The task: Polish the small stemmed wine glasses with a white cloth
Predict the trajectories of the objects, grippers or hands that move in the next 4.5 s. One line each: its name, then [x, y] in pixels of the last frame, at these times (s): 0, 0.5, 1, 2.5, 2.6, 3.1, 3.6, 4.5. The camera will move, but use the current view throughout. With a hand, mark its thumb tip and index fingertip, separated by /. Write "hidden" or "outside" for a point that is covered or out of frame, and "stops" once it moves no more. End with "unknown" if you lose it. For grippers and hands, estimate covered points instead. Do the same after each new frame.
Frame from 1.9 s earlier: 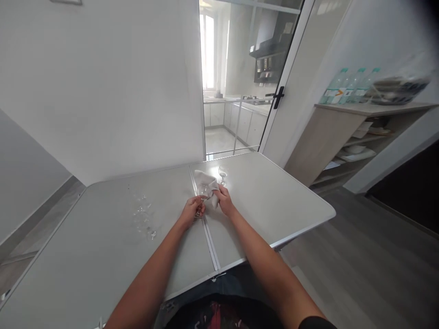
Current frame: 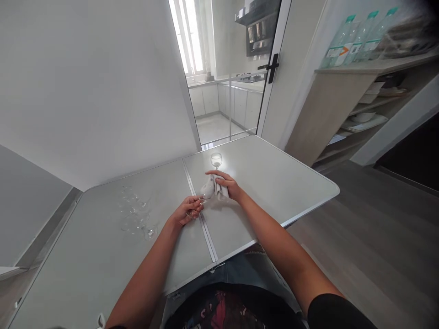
white cloth: [217, 187] [217, 185] [213, 176] [209, 187] [202, 179] [205, 191] [211, 187] [199, 176]
small stemmed wine glass: [205, 194] [207, 192] [203, 181] [198, 187] [199, 189] [201, 194] [205, 193] [198, 194]
left hand: [200, 202]/[204, 203] [202, 202]/[206, 202] [199, 193]/[201, 186] [197, 191]/[195, 190] [197, 192]/[196, 191] [199, 198]/[201, 201] [203, 198]/[204, 196] [198, 195]/[200, 201]
right hand: [215, 181]/[206, 175] [216, 178]/[208, 174] [217, 174]/[216, 162] [207, 182]/[204, 175] [203, 188]/[199, 178] [201, 196]/[197, 185] [213, 175]/[205, 183] [198, 197]/[191, 192]

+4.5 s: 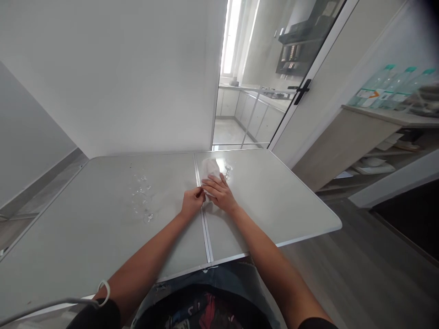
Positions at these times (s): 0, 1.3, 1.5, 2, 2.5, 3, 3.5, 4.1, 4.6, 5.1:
white cloth: [213, 174] [209, 194] [210, 198] [207, 202] [211, 206] [209, 192] [210, 199] [208, 203] [207, 192] [211, 203]
small stemmed wine glass: [206, 190] [205, 188] [204, 185] [202, 185] [203, 186] [200, 183] [200, 184] stops
left hand: [206, 192]/[206, 197] [211, 191]/[202, 183] [211, 192]/[205, 179] [201, 185]/[201, 177] [200, 185]/[203, 177] [206, 189]/[200, 177] [202, 186]/[199, 177] [204, 189]/[204, 178] [204, 186]/[202, 180] [203, 187]/[206, 179]
right hand: [207, 193]/[201, 187] [213, 183]/[206, 183] [210, 188]/[206, 188] [205, 193]/[205, 194] [208, 192]/[207, 196] [209, 190]/[208, 186] [208, 191]/[207, 190] [206, 192]/[207, 195] [207, 190]/[207, 189] [209, 190]/[207, 195]

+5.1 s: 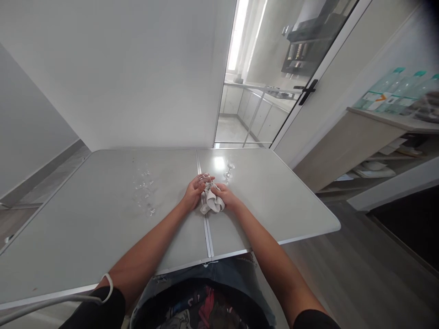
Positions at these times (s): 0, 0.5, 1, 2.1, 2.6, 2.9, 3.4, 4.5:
white cloth: [212, 200] [211, 199] [209, 197] [208, 195] [211, 199] [220, 186] stops
small stemmed wine glass: [205, 183] [205, 182] [203, 181] [203, 181] [205, 180] [196, 176] [209, 191] [202, 186]
left hand: [205, 184]/[208, 176] [205, 184]/[207, 175] [206, 183]/[204, 175] [204, 183]/[203, 174] [203, 185]/[204, 175] [198, 179]/[194, 171] [214, 191]/[211, 183] [210, 185]/[209, 184]
right hand: [211, 187]/[209, 191] [210, 187]/[208, 191] [208, 189]/[207, 188] [207, 188]/[207, 186] [211, 187]/[210, 190] [226, 174]/[222, 176] [212, 184]/[212, 182] [214, 183]/[216, 180]

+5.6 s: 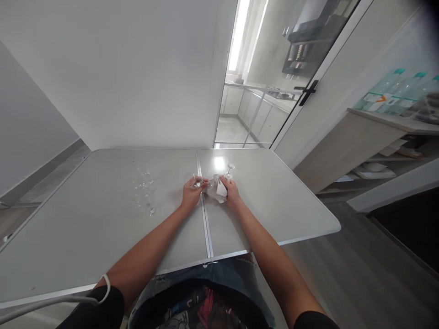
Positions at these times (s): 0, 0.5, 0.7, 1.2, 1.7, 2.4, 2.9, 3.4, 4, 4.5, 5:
white cloth: [219, 190] [221, 199] [223, 201] [219, 202] [221, 203] [242, 194] [242, 193] [242, 192] [243, 179] [230, 183] [210, 190]
small stemmed wine glass: [198, 183] [195, 182] [194, 182] [204, 184] [212, 185] [246, 174] [246, 173] [246, 172] [243, 169] stops
small stemmed wine glass: [148, 207] [148, 207] [148, 207] [148, 207] [148, 207] [148, 207] [148, 207] [148, 207] [148, 207] [150, 203] [187, 196]
left hand: [208, 182]/[206, 183] [206, 180]/[203, 181] [205, 180]/[202, 180] [212, 188]/[208, 185] [214, 189]/[212, 185] [211, 184]/[210, 186] [211, 184]/[211, 188] [211, 184]/[211, 188] [210, 184]/[211, 189] [209, 182]/[210, 186] [195, 175]/[206, 181]
right hand: [220, 176]/[216, 179] [220, 180]/[217, 184] [218, 184]/[214, 180] [210, 190]/[208, 188] [214, 189]/[211, 187] [243, 179]/[244, 178] [243, 179]/[246, 177] [244, 178]/[246, 174] [242, 174]/[240, 171] [149, 209]/[148, 199] [197, 181]/[199, 181]

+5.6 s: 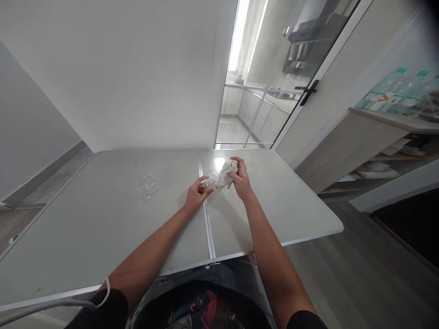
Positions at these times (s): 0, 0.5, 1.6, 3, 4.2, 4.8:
white cloth: [227, 174] [223, 180] [229, 197] [225, 189] [227, 189] [230, 189]
small stemmed wine glass: [211, 180] [215, 186] [221, 195] [217, 191] stops
left hand: [213, 188]/[209, 179] [218, 194]/[213, 183] [216, 201]/[219, 189] [215, 196]/[215, 184] stops
right hand: [229, 171]/[231, 160] [225, 181]/[221, 178] [226, 194]/[224, 200] [228, 192]/[224, 186] [232, 187]/[231, 185] [235, 185]/[236, 183]

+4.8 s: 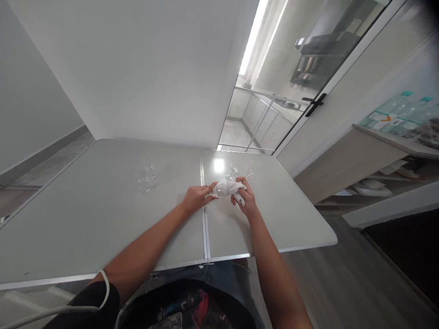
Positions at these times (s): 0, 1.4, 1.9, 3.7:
white cloth: [230, 190] [227, 189] [223, 183] [230, 188]
small stemmed wine glass: [219, 190] [219, 190] [211, 181] [220, 188]
left hand: [216, 196]/[216, 184] [220, 201]/[214, 188] [212, 186]/[205, 180] [216, 194]/[214, 184]
right hand: [236, 187]/[237, 185] [229, 187]/[225, 184] [223, 191]/[222, 180] [231, 185]/[226, 184]

